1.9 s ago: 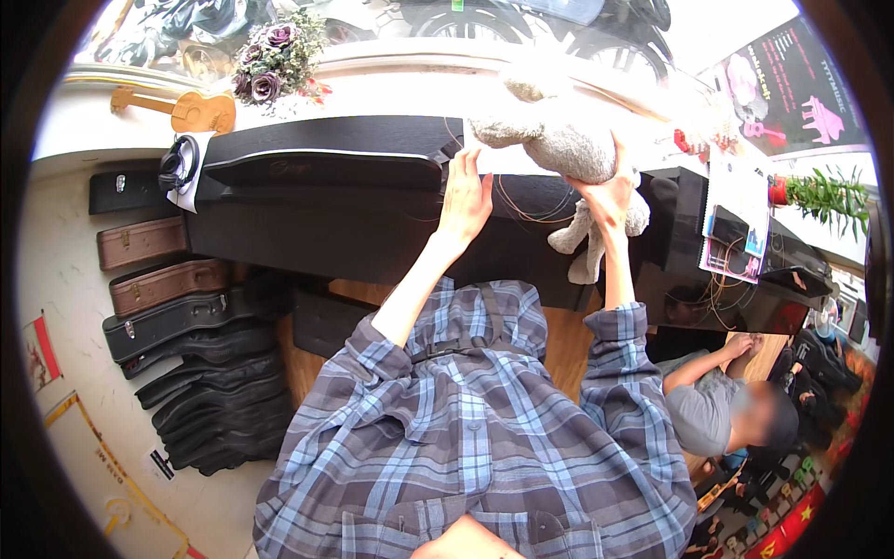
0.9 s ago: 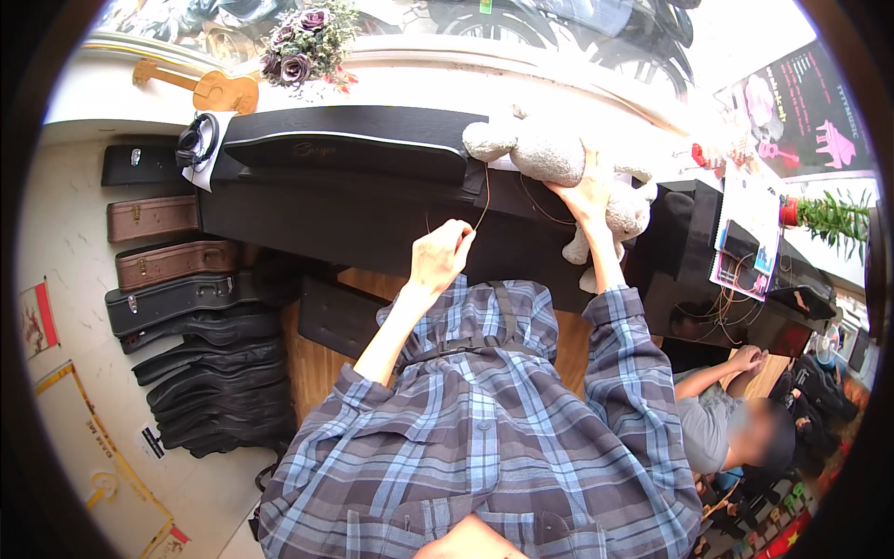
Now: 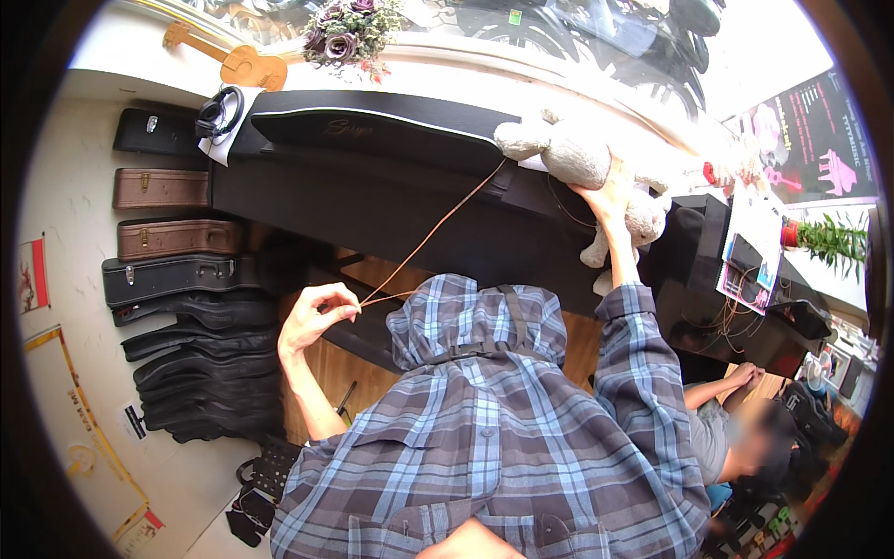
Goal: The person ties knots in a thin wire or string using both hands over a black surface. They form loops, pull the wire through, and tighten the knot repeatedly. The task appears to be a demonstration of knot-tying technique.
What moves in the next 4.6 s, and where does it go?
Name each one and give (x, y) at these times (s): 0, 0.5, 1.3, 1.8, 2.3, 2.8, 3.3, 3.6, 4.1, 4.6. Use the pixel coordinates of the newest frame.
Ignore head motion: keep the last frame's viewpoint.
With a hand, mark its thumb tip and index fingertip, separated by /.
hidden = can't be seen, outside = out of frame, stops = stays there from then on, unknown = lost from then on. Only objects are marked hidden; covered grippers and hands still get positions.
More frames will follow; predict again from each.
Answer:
grey plush rabbit: (584, 162) (590, 160) (684, 197) stops
thin bronze guitar string: (418, 249) (364, 259) (424, 224) (558, 157) (467, 82) (471, 135) (511, 128) (501, 136) (502, 141) (519, 160)
left hand: (356, 312)/(355, 310) (266, 337)/(262, 338) (380, 212)/(380, 216) (447, 150)/(431, 187) (435, 128)/(449, 131) (545, 181)/(555, 184) (533, 169)/(543, 165) (523, 182)/(543, 179) (514, 186)/(525, 192) (511, 216)/(517, 206)
right hand: (571, 182)/(609, 146) (575, 180)/(613, 143) (492, 208)/(470, 184) (623, 180)/(604, 194) (660, 191)/(653, 191) (563, 159)/(550, 147) (526, 174)/(542, 160) (527, 183)/(547, 166) (517, 208)/(530, 191) (501, 204)/(509, 183)

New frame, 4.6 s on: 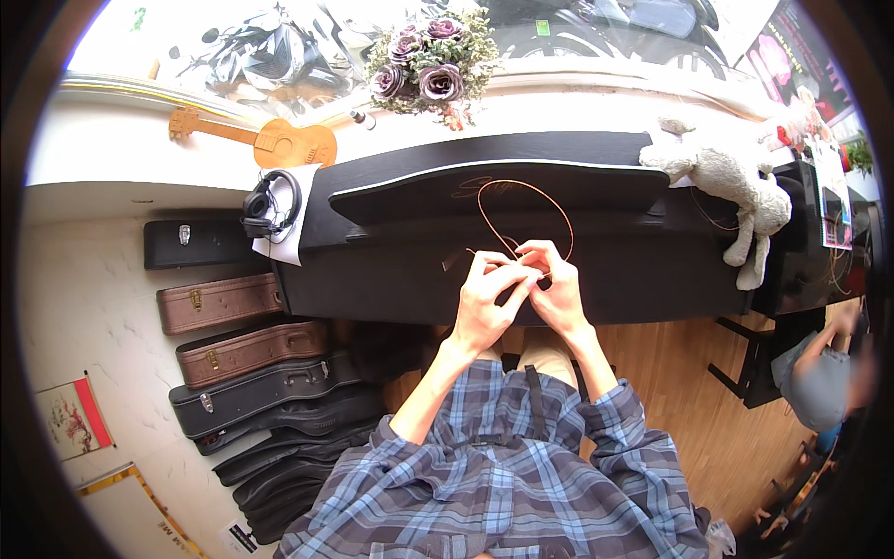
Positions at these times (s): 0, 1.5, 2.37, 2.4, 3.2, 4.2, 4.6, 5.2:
thin bronze guitar string: (524, 221) (459, 212) (534, 222) (547, 236) (499, 280) (434, 280) (435, 278) (469, 276)
left hand: (531, 285)/(534, 273) (486, 239)/(492, 234) (526, 268)/(527, 267) (529, 272)/(529, 271) (488, 250)/(499, 253) (423, 263)/(429, 259) (424, 273)/(413, 250) (472, 322)/(461, 308)
right hand: (522, 273)/(522, 249) (504, 241)/(499, 239) (539, 242)/(552, 223) (541, 242)/(556, 221) (518, 253)/(517, 243) (521, 261)/(537, 235) (543, 274)/(557, 249) (539, 268)/(559, 242)

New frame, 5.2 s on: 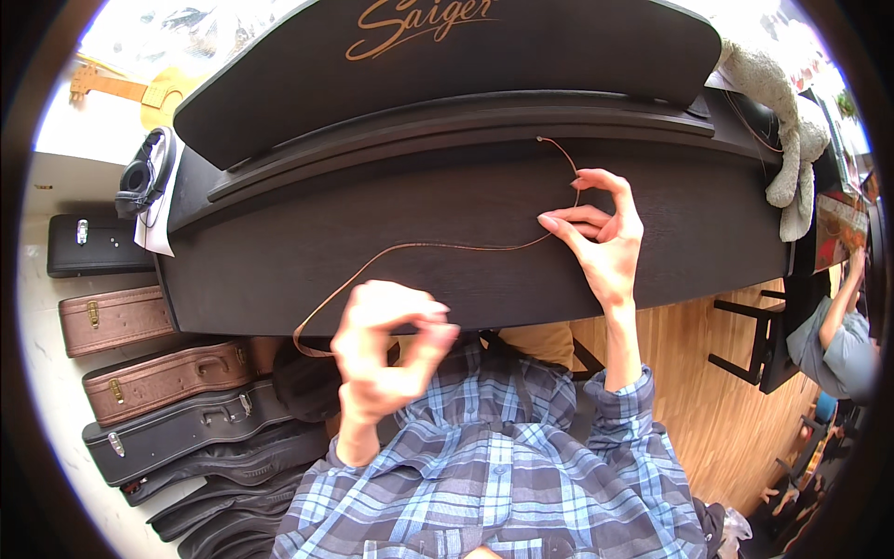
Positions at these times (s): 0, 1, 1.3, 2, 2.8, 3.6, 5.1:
thin bronze guitar string: (426, 245) (495, 197) (505, 153) (530, 192) (513, 177) (454, 112) (483, 163)
left hand: (443, 324)/(423, 297) (490, 161)/(487, 150) (505, 186)/(507, 175) (524, 209)/(522, 200) (493, 172)/(495, 181) (423, 130)/(390, 93) (473, 159)/(476, 140)
right hand: (550, 219)/(580, 174) (500, 100)/(511, 51) (510, 100)/(536, 43) (531, 153)/(587, 61) (585, 94)/(590, 48) (473, 164)/(484, 152) (486, 103)/(492, 100)

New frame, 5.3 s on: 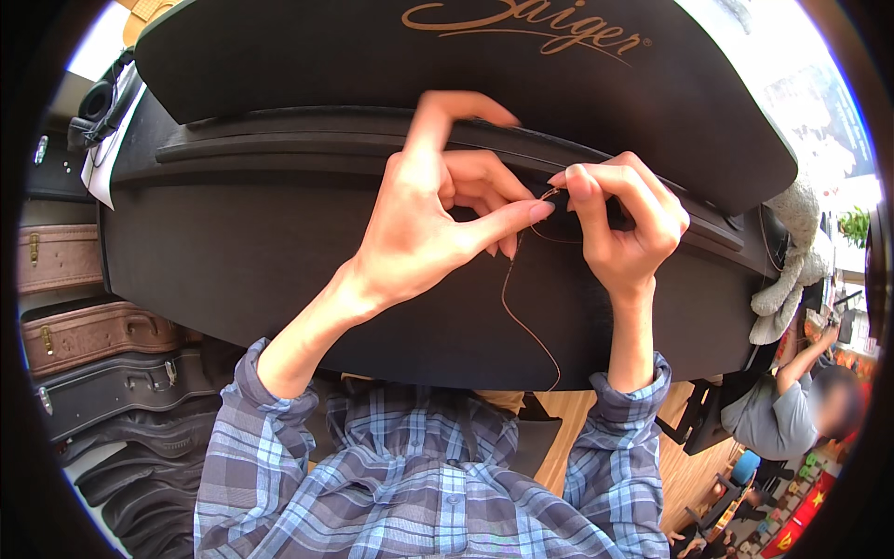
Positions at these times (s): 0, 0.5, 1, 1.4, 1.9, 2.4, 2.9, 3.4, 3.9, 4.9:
thin bronze guitar string: (534, 224) (535, 236) (537, 271) (545, 255) (523, 218) (497, 211) (514, 213) (503, 206) (503, 199) (486, 229)
left hand: (534, 209)/(519, 128) (538, 213)/(549, 196) (537, 257)/(552, 225) (542, 235)/(534, 216) (513, 179)/(477, 99) (496, 147)/(444, 81) (513, 182)/(501, 127) (492, 162)/(449, 68) (504, 159)/(445, 52) (484, 173)/(491, 166)
right hand: (556, 167)/(566, 169) (542, 202)/(557, 189) (547, 211)/(569, 194) (573, 193)/(584, 191) (574, 163)/(589, 160) (539, 186)/(555, 196) (567, 158)/(576, 154) (553, 182)/(555, 173) (554, 172)/(555, 160) (529, 182)/(538, 176)

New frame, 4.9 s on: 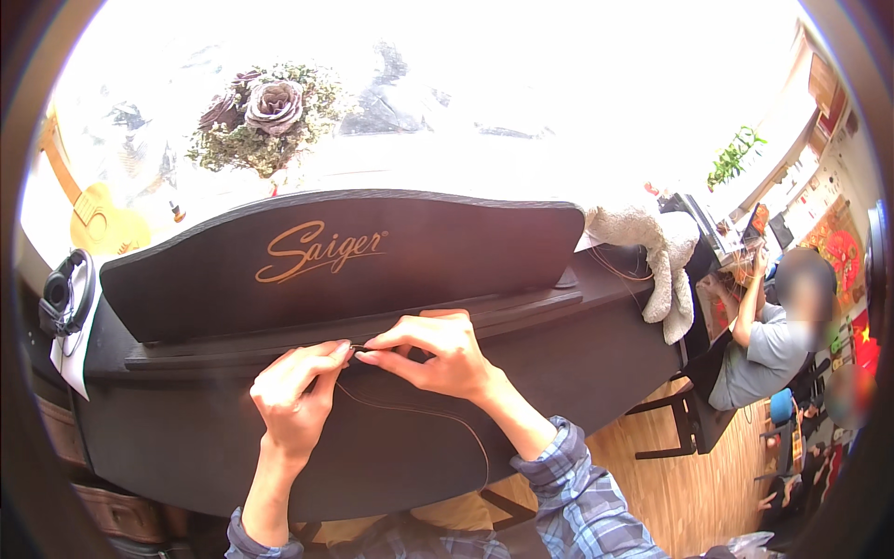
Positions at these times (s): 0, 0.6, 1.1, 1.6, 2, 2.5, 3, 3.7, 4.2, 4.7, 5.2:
thin bronze guitar string: (356, 391) (363, 387) (360, 387) (358, 401) (359, 401) (366, 389) (396, 358) (391, 358) (349, 325) (343, 313) (365, 331)
left hand: (343, 355)/(343, 350) (344, 357)/(343, 351) (335, 356)/(339, 355) (334, 352)/(332, 357) (341, 359)/(340, 361) (352, 357)/(345, 343) (371, 371)/(379, 358) (356, 358)/(366, 337) (313, 340)/(323, 325) (292, 330)/(305, 334) (321, 335)/(335, 346)
right hand: (373, 350)/(375, 344) (367, 356)/(369, 345) (364, 355)/(364, 343) (360, 348)/(361, 334) (362, 355)/(379, 353) (368, 354)/(374, 346) (403, 310)/(406, 305) (407, 331)/(414, 270) (387, 412)/(398, 357) (380, 357)/(383, 344) (402, 334)/(411, 329)

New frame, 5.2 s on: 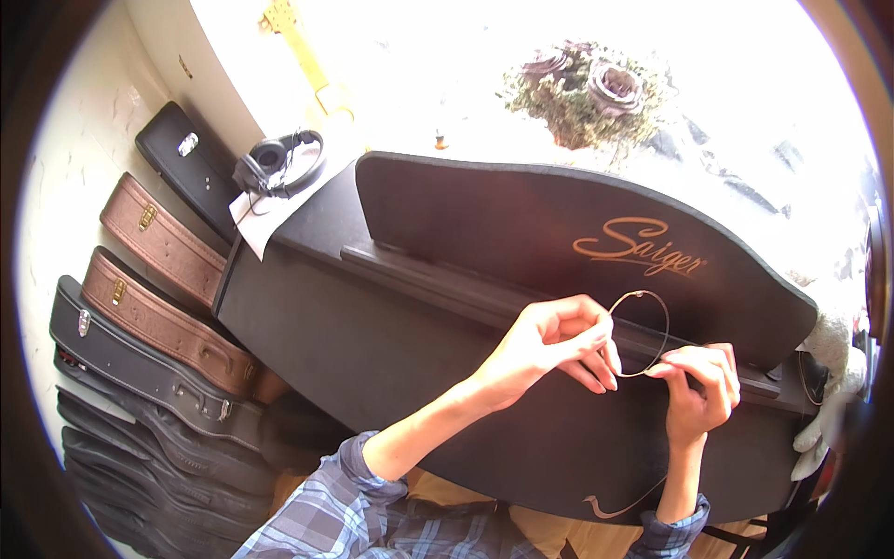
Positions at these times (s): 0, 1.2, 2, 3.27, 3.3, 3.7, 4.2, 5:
thin bronze guitar string: (637, 340) (647, 362) (650, 330) (652, 347) (649, 339) (621, 320) (606, 324) (624, 310)
left hand: (606, 326)/(606, 340) (610, 353)/(610, 361) (613, 355)/(608, 358) (605, 338)/(598, 354) (604, 334)/(597, 352) (555, 281)/(549, 310) (547, 274)/(555, 300) (563, 292)/(568, 317)
right hand: (656, 356)/(673, 356) (641, 379)/(682, 322) (637, 351)/(672, 333) (629, 372)/(647, 378) (630, 372)/(650, 381) (726, 380)/(726, 373) (791, 331)/(776, 323) (653, 357)/(664, 352)

